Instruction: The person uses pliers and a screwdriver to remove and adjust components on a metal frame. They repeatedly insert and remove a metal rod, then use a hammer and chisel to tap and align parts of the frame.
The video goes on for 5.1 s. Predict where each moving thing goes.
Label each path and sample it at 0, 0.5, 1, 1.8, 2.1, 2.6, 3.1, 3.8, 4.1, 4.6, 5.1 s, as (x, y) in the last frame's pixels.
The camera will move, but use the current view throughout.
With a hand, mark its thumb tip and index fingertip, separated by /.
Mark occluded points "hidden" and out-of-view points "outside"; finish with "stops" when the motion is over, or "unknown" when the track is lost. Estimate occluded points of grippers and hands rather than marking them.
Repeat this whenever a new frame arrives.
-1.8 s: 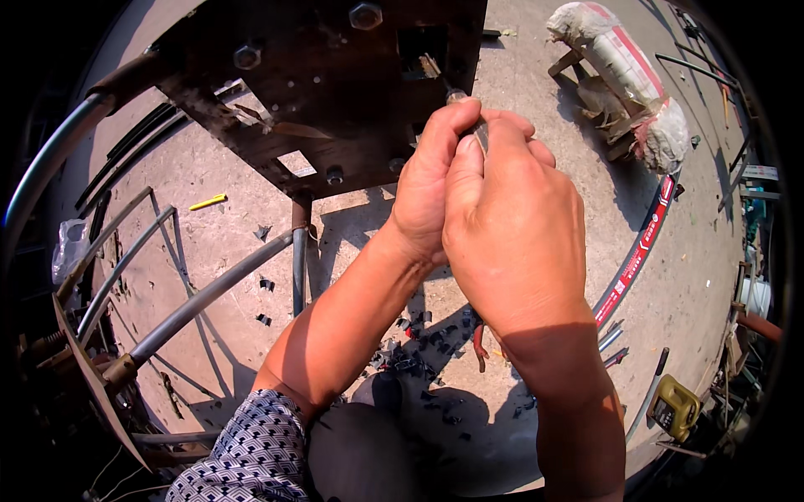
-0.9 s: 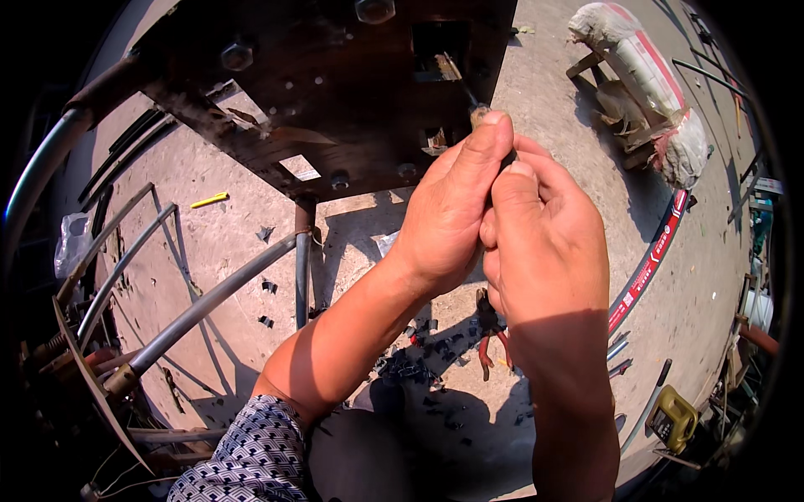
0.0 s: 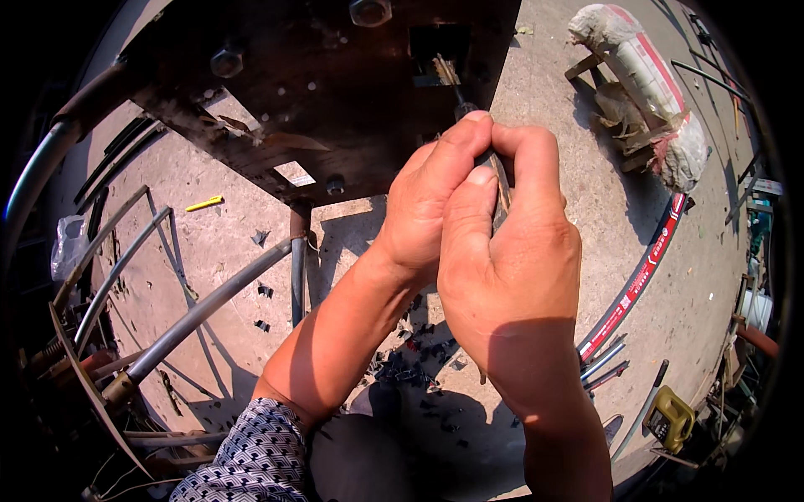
wooden-handled screwdriver: (487, 157) (469, 118) (474, 120) (504, 157) (497, 145) (487, 154) (465, 118) (489, 170) (496, 164) (499, 163) (490, 174)
left hand: (470, 120)/(509, 159) (487, 115)/(514, 189) (506, 132)/(516, 187) (496, 116)/(524, 159) (482, 104)/(520, 139) (464, 103)/(507, 146) (466, 121)/(503, 169) (491, 123)/(519, 161) (500, 128)/(526, 161) (502, 127)/(526, 160) (490, 123)/(524, 167)
right hand: (475, 189)/(476, 145) (487, 179)/(489, 138) (492, 177)/(493, 147) (498, 170)/(497, 150) (492, 160)/(490, 139) (468, 169)/(485, 131) (479, 159)/(485, 145) (463, 174)/(470, 177) (469, 170)/(474, 160) (478, 167)/(477, 157) (466, 179)/(487, 165)

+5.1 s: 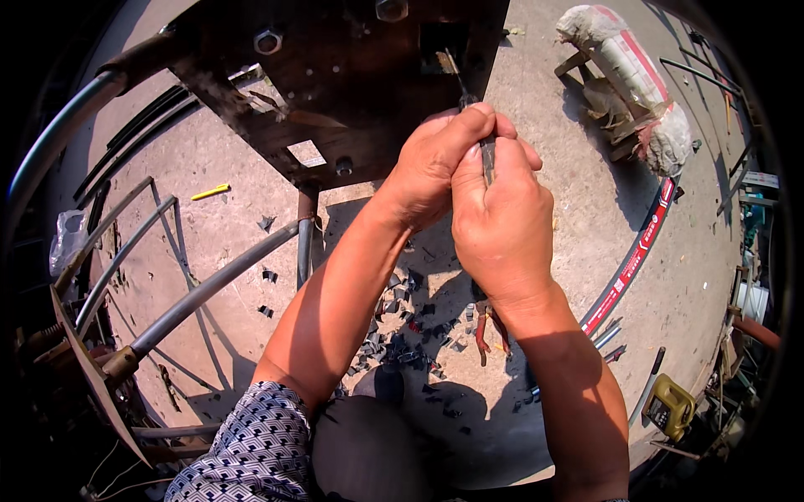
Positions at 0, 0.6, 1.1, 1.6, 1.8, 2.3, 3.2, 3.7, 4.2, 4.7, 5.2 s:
wooden-handled screwdriver: (486, 147) (485, 142) (487, 140) (488, 138) (494, 142) (464, 163) (435, 180) (464, 110) (470, 112) (477, 114) (478, 119)
green-handled screwdriver: (530, 364) (530, 364) (530, 364) (530, 364) (530, 364) (530, 364) (515, 354) (517, 361) (512, 367) stops
left hand: (484, 102)/(515, 142) (482, 101)/(509, 131) (485, 98)/(514, 130) (485, 103)/(510, 132) (487, 103)/(511, 130) (481, 82)/(492, 107) (470, 99)/(476, 112) (500, 104)/(498, 128) (500, 106)/(503, 139) (517, 131)/(515, 165) (513, 133)/(499, 168)
right hand: (465, 150)/(483, 141) (466, 150)/(484, 136) (468, 144)/(493, 130) (471, 139)/(473, 142) (465, 141)/(466, 144) (552, 259)/(549, 264) (509, 376)/(520, 369) (509, 383)/(523, 373) (517, 251)/(512, 244) (516, 127)/(477, 150) (519, 140)/(479, 154)

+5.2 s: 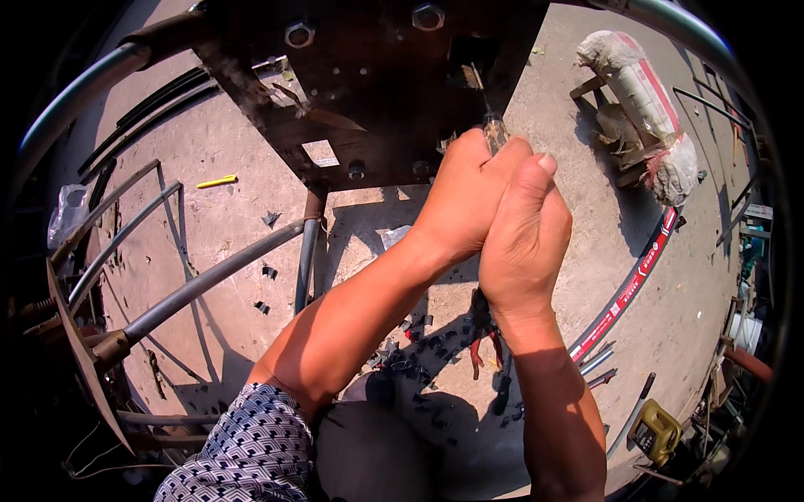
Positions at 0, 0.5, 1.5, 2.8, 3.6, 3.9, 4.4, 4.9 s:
wooden-handled screwdriver: (496, 133) (499, 125) (492, 133) (500, 186) (490, 120) (496, 126) (498, 99) (496, 83)
red-handled pliers: (482, 330) (482, 330) (482, 330) (482, 330) (486, 328) (522, 296) (541, 245) (551, 227)
left hand: (529, 149)/(512, 184) (541, 150)/(529, 177) (531, 153)/(512, 183) (512, 112)/(521, 140) (517, 112)/(524, 145) (530, 133)/(537, 173) (523, 91)/(545, 138) (513, 62)/(544, 112)
right hand: (537, 158)/(494, 168) (544, 142)/(494, 161) (543, 160)/(490, 169) (505, 343)/(512, 340) (471, 371)/(500, 348) (491, 347)/(525, 323) (508, 260)/(548, 217) (516, 235)/(543, 182)

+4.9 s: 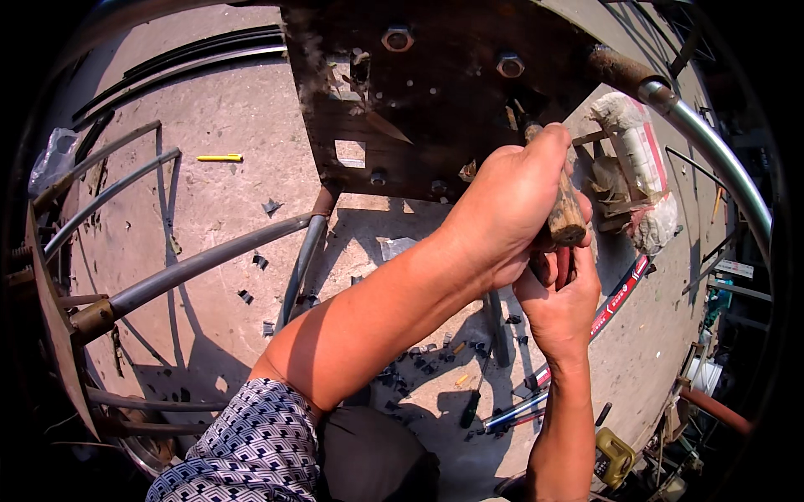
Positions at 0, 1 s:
wooden-handled screwdriver: (536, 136) (536, 156)
left hand: (562, 126)/(572, 170) (522, 191)/(543, 219)
right hand: (521, 264)/(549, 223) (506, 247)/(548, 214)

